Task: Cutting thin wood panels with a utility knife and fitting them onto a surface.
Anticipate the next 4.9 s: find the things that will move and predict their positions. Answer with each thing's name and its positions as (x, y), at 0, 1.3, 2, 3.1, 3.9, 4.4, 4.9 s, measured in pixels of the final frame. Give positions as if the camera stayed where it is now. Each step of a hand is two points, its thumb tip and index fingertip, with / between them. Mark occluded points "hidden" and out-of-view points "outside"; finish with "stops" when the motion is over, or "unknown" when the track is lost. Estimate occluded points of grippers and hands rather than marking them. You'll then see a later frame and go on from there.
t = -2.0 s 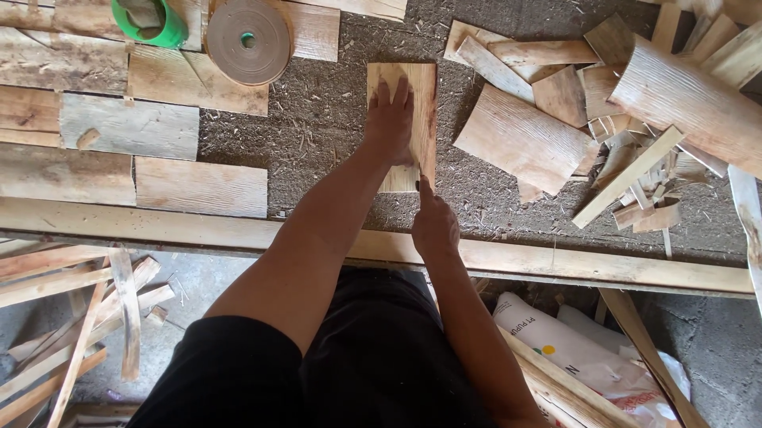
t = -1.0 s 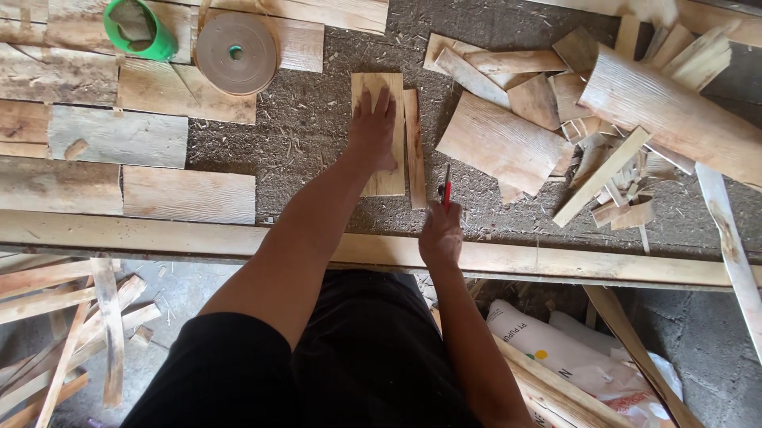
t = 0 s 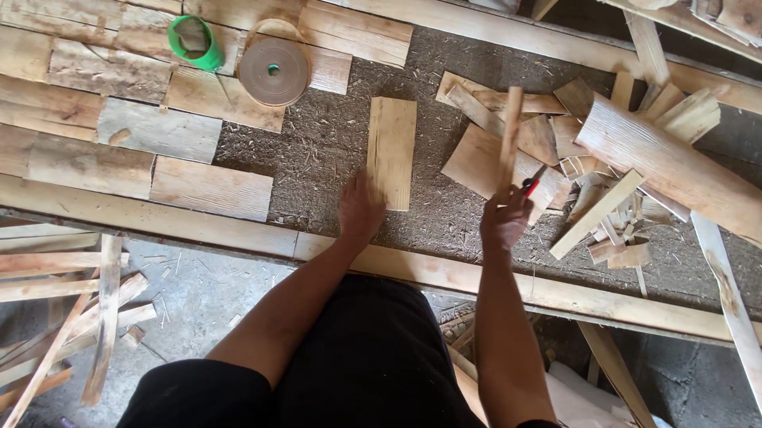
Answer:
red utility knife: (532, 184) (619, 252) (591, 212) hidden (434, 258) (391, 250) (430, 220)
yellowish cracked wood panel: (392, 153) (610, 196) (618, 203) (603, 222) stops
tan rectangular wood panel: hidden (388, 154) (385, 150) (393, 151) (365, 144) (333, 142) (361, 151)
wide wood panel: (488, 166) (488, 166) (488, 166) (472, 187) (435, 177) (395, 159) (399, 161)
left hand: (384, 203)/(364, 169) (360, 201)/(357, 190) (368, 204)/(358, 189) (388, 201)/(361, 177) (355, 191)/(348, 186) (328, 189)/(322, 184) (344, 191)/(339, 188)
right hand: (503, 193)/(510, 189) (582, 239)/(602, 234) (567, 216)/(570, 209) (507, 237)/(504, 230) (438, 240)/(445, 236) (393, 229)/(392, 222) (408, 238)/(408, 229)

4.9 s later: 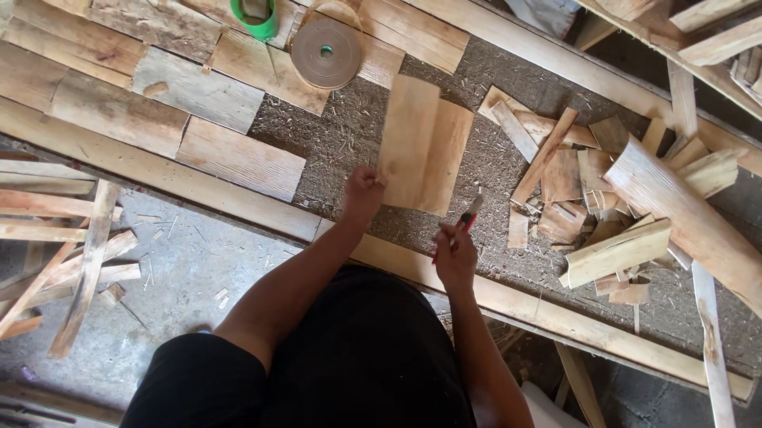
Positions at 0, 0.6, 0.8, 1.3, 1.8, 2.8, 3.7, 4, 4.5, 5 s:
red utility knife: (466, 221) (471, 176) stops
tan rectangular wood panel: (407, 141) (439, 154) stops
wide wood panel: (443, 158) (467, 142) stops
left hand: (383, 178)/(376, 174) (410, 183)/(401, 180) (410, 183)/(401, 179) (404, 184)/(398, 173) (404, 184)/(387, 167) (410, 188)/(399, 174) (408, 185)/(397, 179) (400, 192)/(397, 188) (379, 196)/(379, 187) (424, 184)/(435, 146)
right hand: (441, 235)/(441, 226) (433, 197)/(455, 176) (430, 197)/(453, 173) (412, 212)/(458, 170) (410, 215)/(453, 171) (411, 215)/(454, 172) stops

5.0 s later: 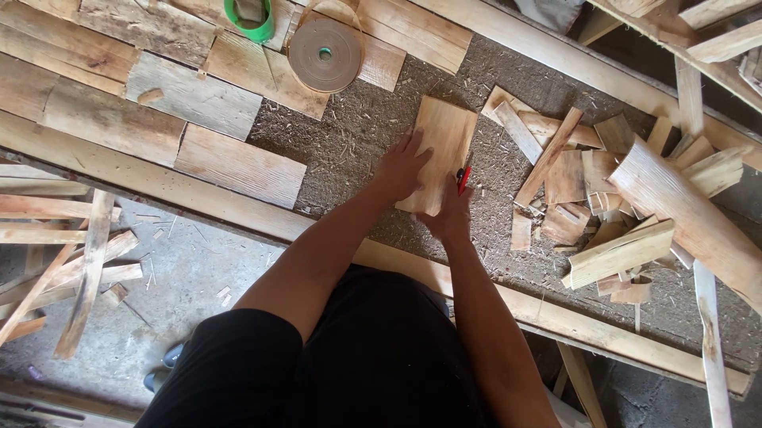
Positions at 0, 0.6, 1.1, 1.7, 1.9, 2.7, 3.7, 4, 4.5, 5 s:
wide wood panel: (461, 149) (463, 148) (463, 148) (464, 147) (463, 146) (463, 142) (468, 141) (468, 140) (472, 141) (480, 146)
left hand: (421, 188)/(431, 149) (420, 186)/(430, 145) (418, 180)/(432, 145) (418, 170)/(429, 149) (422, 148)/(424, 149) (429, 127)/(443, 110) (428, 153)/(431, 136) (430, 157)/(434, 138) (434, 188)/(438, 130) (433, 180)/(438, 126)
right hand: (412, 218)/(454, 174) (413, 215)/(454, 172) (415, 215)/(457, 173) (415, 214)/(455, 172) (415, 214)/(457, 172) (412, 214)/(456, 172) (418, 214)/(457, 174) (419, 214)/(458, 174) (417, 213)/(459, 173) (457, 198)/(464, 172)

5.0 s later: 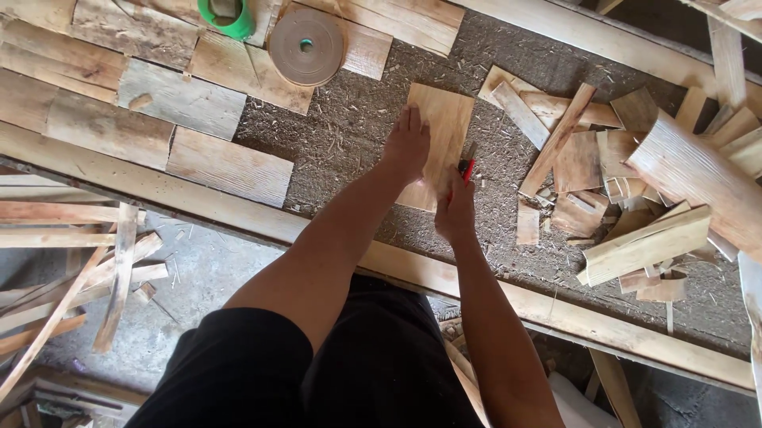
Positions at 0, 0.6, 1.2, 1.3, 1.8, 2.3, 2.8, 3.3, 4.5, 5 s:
red utility knife: (467, 169) (460, 167) (448, 122) (448, 121) (446, 118) (444, 124) (440, 145) (435, 163) (425, 198) (418, 226)
tan rectangular wood panel: (429, 147) (424, 150) (416, 151) (416, 152) (417, 150) (416, 148) (415, 146) (414, 146) (413, 139) (409, 146)
wide wood panel: (460, 140) (453, 113) stops
left hand: (421, 176)/(424, 118) (417, 180)/(437, 118) (417, 157)/(430, 123) (415, 161)/(430, 125) (415, 166)/(431, 122) (411, 167)/(431, 122) (414, 170)/(430, 121) (416, 170)/(430, 119) (414, 181)/(430, 119) (410, 191)/(428, 119)
right hand: (446, 196)/(454, 167) (455, 195)/(470, 157) (443, 153)/(459, 116) (439, 154)/(461, 116) (436, 144)/(455, 110) (447, 149)/(452, 118) (437, 174)/(448, 140) (433, 194)/(442, 158) (422, 229)/(434, 197) (415, 257)/(425, 221)

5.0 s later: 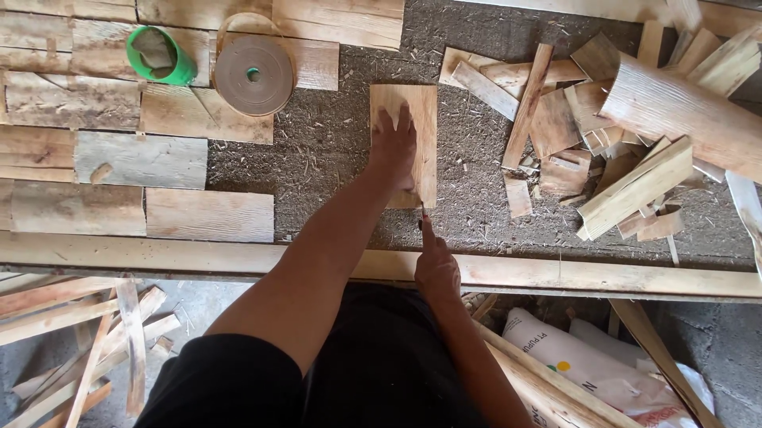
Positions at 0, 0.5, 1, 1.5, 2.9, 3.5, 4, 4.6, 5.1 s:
red utility knife: (423, 224) (428, 229) (427, 110) (426, 108) (423, 196) (423, 234) (432, 122) (425, 111) (422, 118)
right hand: (427, 255)/(429, 217) (438, 255)/(435, 222) (430, 138)/(435, 102) (429, 140)/(433, 100) (428, 229)/(429, 191) (434, 265)/(431, 228) (438, 144)/(438, 112) (432, 140)/(436, 103) (432, 140)/(427, 109)

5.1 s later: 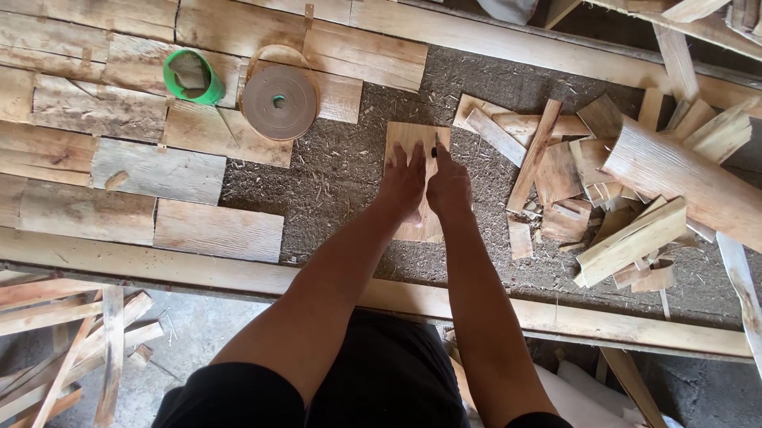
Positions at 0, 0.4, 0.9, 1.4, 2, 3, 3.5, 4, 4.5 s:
red utility knife: (435, 152) (429, 198) (451, 244) (469, 206) (482, 196) (518, 171) (507, 181) (509, 200) (509, 200)
tan rectangular wood panel: (410, 182) (407, 178) (408, 180) (412, 182) (416, 185) (421, 186) (416, 183) (421, 182) (431, 183)
pale narrow wood strip: hidden (442, 177) (442, 177) (448, 184) (457, 176) (515, 132) (514, 136) (514, 143) (514, 143)
left hand: (415, 224)/(420, 153) (413, 220)/(420, 152) (415, 221)/(420, 153) (419, 231)/(402, 185) (420, 250)/(405, 205) (425, 245)/(404, 203) (397, 227)/(384, 204) (417, 232)/(397, 213) (435, 232)/(431, 218)
right hand: (442, 173)/(439, 144) (438, 222)/(432, 190) (446, 277)/(442, 251) (444, 239)/(461, 217) (466, 232)/(478, 214) (508, 207)/(518, 191) (494, 220)/(508, 200) (434, 238)/(444, 216) (465, 222)/(473, 210)

